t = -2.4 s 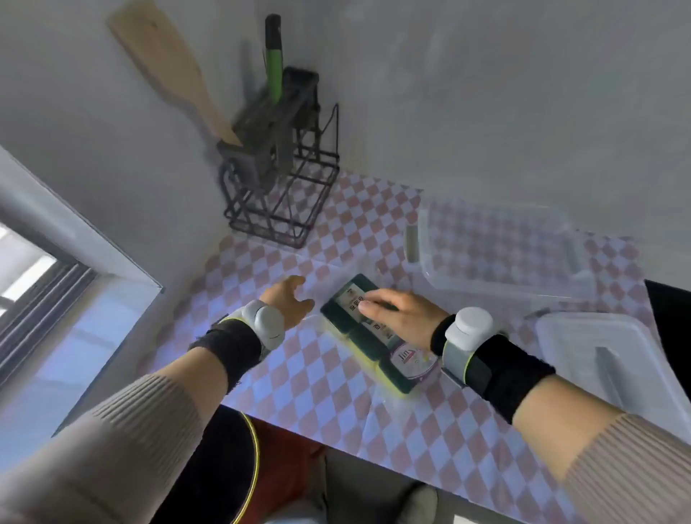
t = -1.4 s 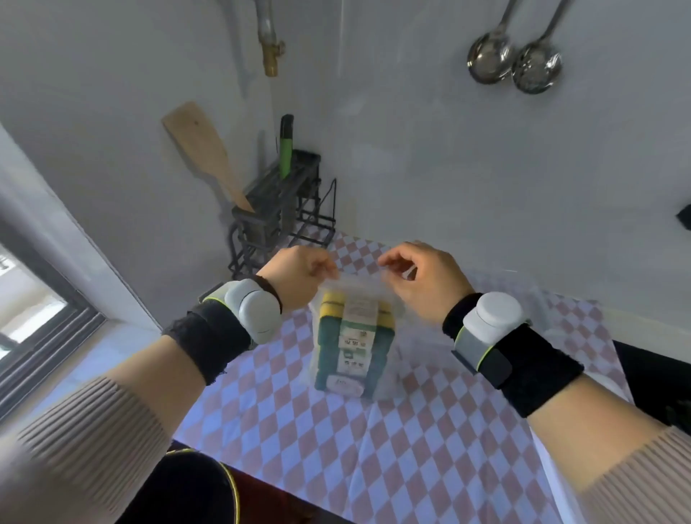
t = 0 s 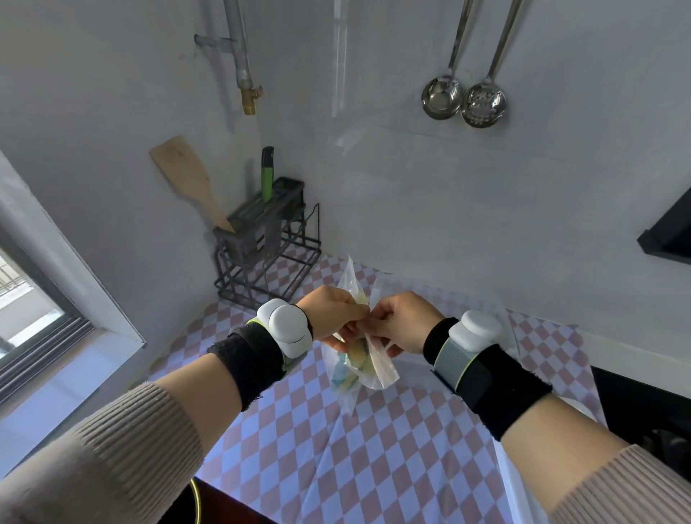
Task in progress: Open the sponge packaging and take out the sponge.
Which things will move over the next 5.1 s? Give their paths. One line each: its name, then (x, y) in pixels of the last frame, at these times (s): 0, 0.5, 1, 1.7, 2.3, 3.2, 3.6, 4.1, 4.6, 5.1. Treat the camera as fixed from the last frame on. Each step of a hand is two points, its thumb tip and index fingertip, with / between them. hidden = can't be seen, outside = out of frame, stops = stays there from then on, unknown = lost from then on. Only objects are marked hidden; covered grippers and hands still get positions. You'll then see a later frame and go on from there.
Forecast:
clear plastic packaging bag: (358, 340) (358, 338) (351, 341) (350, 333) (346, 313) (344, 346) (342, 305) (380, 272) (409, 270) (415, 286)
green and yellow sponge: hidden hidden hidden hidden (340, 304) (341, 324) (327, 272) (359, 245) (380, 264) (372, 281)
green and yellow sponge: hidden hidden hidden hidden hidden (342, 364) (347, 315) (392, 277) (424, 275) (417, 286)
green and yellow sponge: hidden hidden hidden hidden hidden (344, 399) (367, 355) (429, 308) (472, 282) (465, 288)
purple paper sleeve: hidden hidden hidden hidden hidden hidden (368, 355) (430, 307) (471, 282) (464, 288)
white and green paper sleeve: hidden hidden hidden hidden (340, 305) (332, 283) (327, 272) (362, 246) (381, 262) (372, 280)
left hand: (366, 311)/(360, 324) (352, 312)/(358, 320) (356, 310)/(353, 328) (332, 322)/(335, 332) (291, 290)/(294, 311) (349, 291)/(344, 290) (354, 212)/(338, 224) (353, 178)/(356, 188) (327, 233)/(349, 231) (354, 269)/(367, 256)
right hand: (357, 320)/(370, 329) (357, 311)/(372, 323) (358, 316)/(366, 322) (373, 316)/(378, 318) (406, 283)/(407, 279) (382, 266)/(375, 277) (422, 268)/(421, 276) (455, 247)/(495, 262) (483, 253)/(486, 268) (481, 261)/(495, 262)

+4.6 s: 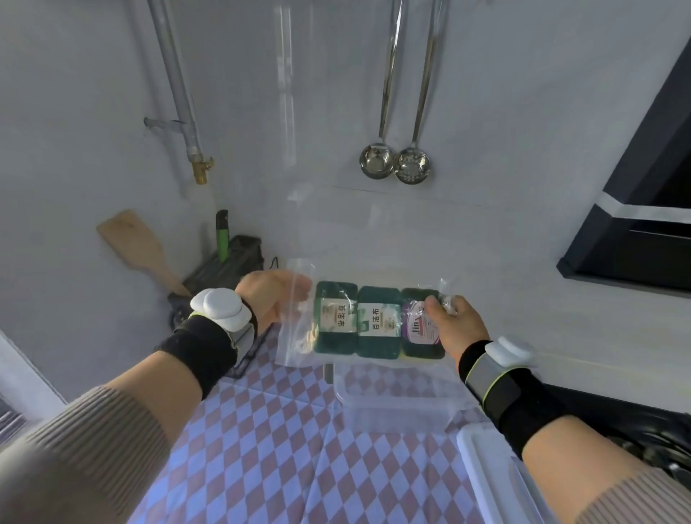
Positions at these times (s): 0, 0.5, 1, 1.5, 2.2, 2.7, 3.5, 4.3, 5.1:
clear plastic packaging bag: (365, 319) (372, 333) (370, 339) (373, 327) (363, 327) (349, 326) (359, 324) (340, 341) (331, 335)
green and yellow sponge: (336, 318) (330, 335) (299, 333) (282, 400) (287, 419) stops
green and yellow sponge: (379, 322) (374, 332) (370, 337) (361, 331) (350, 330) (319, 326) (304, 325) (240, 432) (236, 447)
green and yellow sponge: (422, 323) (417, 329) (411, 336) (401, 335) (390, 334) (363, 325) (372, 326) (339, 345) (329, 336)
purple paper sleeve: (421, 323) (416, 329) (411, 336) (401, 335) (390, 334) (363, 324) (373, 325) (340, 345) (329, 332)
white and green paper sleeve: (337, 316) (330, 333) (300, 330) (284, 397) (286, 409) stops
left hand: (284, 292)/(305, 287) (313, 323)/(325, 309) (291, 330)/(279, 316) (276, 393)/(268, 383) (279, 326)/(283, 317) (306, 315)/(311, 319) (294, 324)/(289, 302) (237, 426)/(222, 411) (280, 317)/(282, 316)
right hand: (428, 295)/(433, 308) (427, 303)/(440, 303) (414, 323)/(439, 300) (409, 322)/(435, 313) (405, 321)/(428, 316) (390, 310)/(405, 288) (400, 320)/(419, 288) (376, 336)/(392, 319) (367, 322)/(391, 302)

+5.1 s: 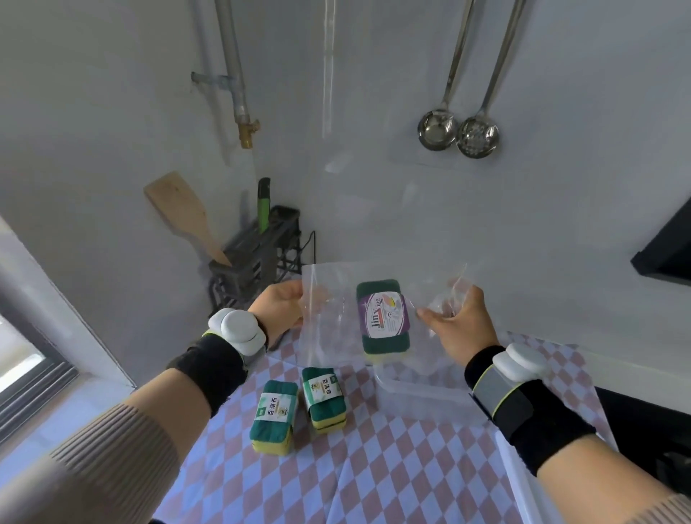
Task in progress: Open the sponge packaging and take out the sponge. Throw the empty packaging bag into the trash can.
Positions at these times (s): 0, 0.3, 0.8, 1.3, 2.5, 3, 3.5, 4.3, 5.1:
clear plastic packaging bag: (380, 317) (393, 311) (409, 313) (407, 322) (407, 315) (391, 314) (374, 340) (393, 327) (397, 318)
green and yellow sponge: (383, 319) (389, 313) (406, 317) (398, 328) (308, 389) (302, 392) stops
purple paper sleeve: (383, 314) (388, 308) (406, 314) (396, 328) (308, 386) (301, 381) stops
left hand: (328, 294)/(329, 293) (350, 299)/(357, 293) (387, 308)/(390, 300) (380, 325)/(388, 299) (307, 374)/(300, 356) (288, 329)/(286, 320) (357, 243)/(358, 238) (395, 220)/(395, 227) (354, 208)/(359, 214)
right hand: (420, 306)/(447, 287) (418, 307)/(455, 268) (451, 311)/(467, 263) (420, 313)/(447, 275) (451, 310)/(474, 302) (434, 304)/(461, 289) (410, 282)/(408, 257) (453, 257)/(447, 271) (469, 259)/(469, 265)

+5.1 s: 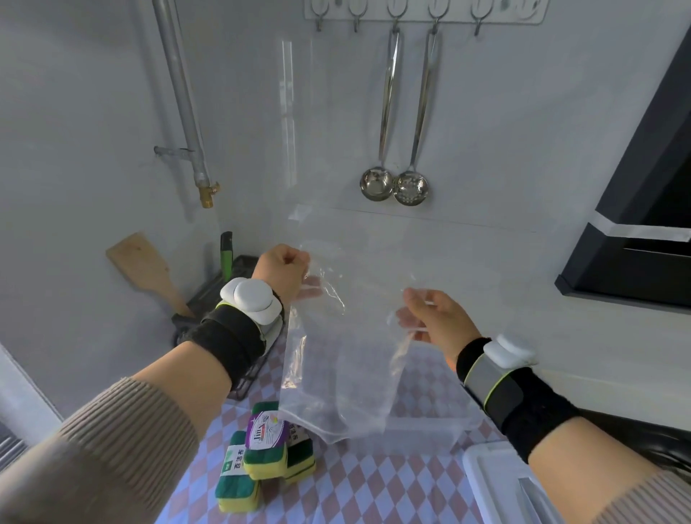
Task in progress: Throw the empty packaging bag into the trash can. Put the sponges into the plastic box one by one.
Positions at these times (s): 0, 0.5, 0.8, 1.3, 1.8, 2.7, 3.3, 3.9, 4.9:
clear plastic packaging bag: (348, 354) (360, 339) (352, 353) (365, 365) (377, 346) (367, 342) (194, 459) outside outside
left hand: (303, 257)/(307, 263) (314, 311)/(314, 317) (304, 314)/(302, 320) (318, 334)/(324, 324) (339, 309)/(322, 306) (317, 378)/(298, 359) (100, 465)/(102, 449) outside (190, 457)/(196, 453)
right hand: (404, 295)/(407, 300) (401, 315)/(406, 307) (402, 337)/(422, 303) (407, 339)/(412, 330) (415, 322)/(415, 325) (398, 341)/(402, 327) (251, 404)/(253, 400) outside (224, 438)/(219, 446)

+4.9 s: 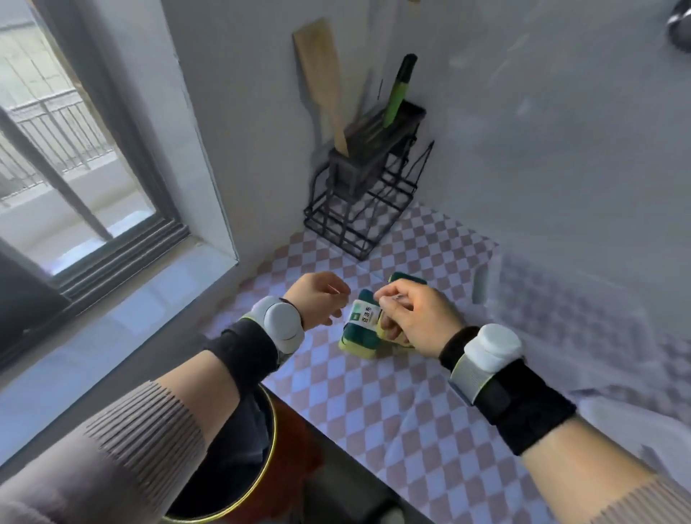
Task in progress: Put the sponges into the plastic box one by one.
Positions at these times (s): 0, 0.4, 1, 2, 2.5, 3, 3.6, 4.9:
green and yellow sponge: (401, 303) (406, 306) (471, 294) (598, 298) (621, 279) (547, 294) (497, 314) (502, 315)
purple paper sleeve: (407, 297) (407, 297) (469, 294) (549, 312) (519, 273) (470, 233) (426, 255) (432, 391)
left hand: (343, 298)/(348, 297) (422, 306)/(386, 286) (479, 306)/(458, 275) (593, 328)/(560, 291) (534, 259)/(520, 272) (483, 223)/(479, 227) (440, 243)/(429, 238) (399, 325)/(403, 316)
right hand: (384, 297)/(377, 302) (453, 305)/(452, 293) (511, 279)/(511, 267) (592, 299)/(600, 272) (626, 267)/(635, 255) (543, 278)/(552, 276) (497, 301)/(505, 299) (425, 311)/(439, 294)

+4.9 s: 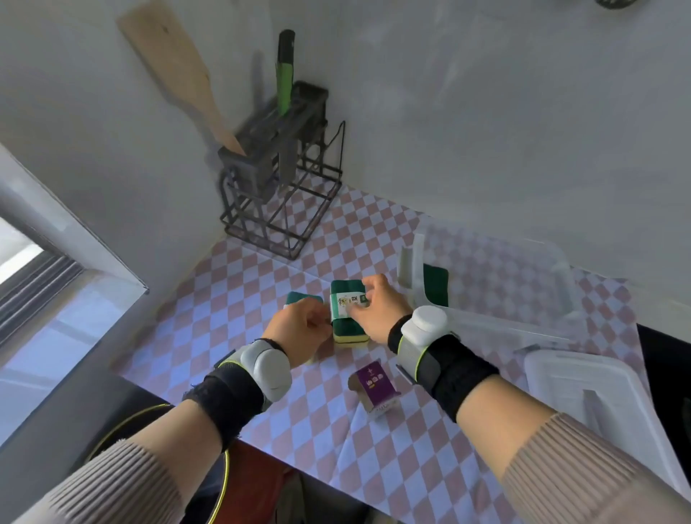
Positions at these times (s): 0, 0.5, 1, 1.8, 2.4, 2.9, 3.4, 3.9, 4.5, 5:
green and yellow sponge: (349, 311) (345, 306) (380, 255) (462, 246) (503, 219) (523, 209) (519, 259) (475, 295) (472, 293) hidden
green and yellow sponge: (302, 306) (302, 306) (302, 306) (302, 306) (302, 306) (302, 306) (302, 306) (302, 306) (302, 306) (299, 325)
white and green paper sleeve: (349, 305) (347, 303) (382, 255) (456, 246) (473, 246) (469, 252) (405, 229) (360, 300) (366, 326) (366, 326)
left hand: (323, 327)/(328, 316) (303, 311)/(305, 300) (373, 253)/(353, 229) (484, 268)/(466, 231) (511, 246)/(487, 231) (499, 253)/(486, 223) (401, 214)/(413, 208) (343, 276)/(362, 278) (359, 299)/(357, 285) (306, 313)/(280, 285)
right hand: (349, 306)/(364, 285) (329, 325)/(364, 301) (372, 280)/(403, 237) (486, 226)/(494, 206) (502, 212)/(505, 205) (520, 203)/(530, 197) (504, 250)/(509, 250) (465, 287)/(479, 288) (472, 245)/(464, 247) (358, 248)/(358, 260)

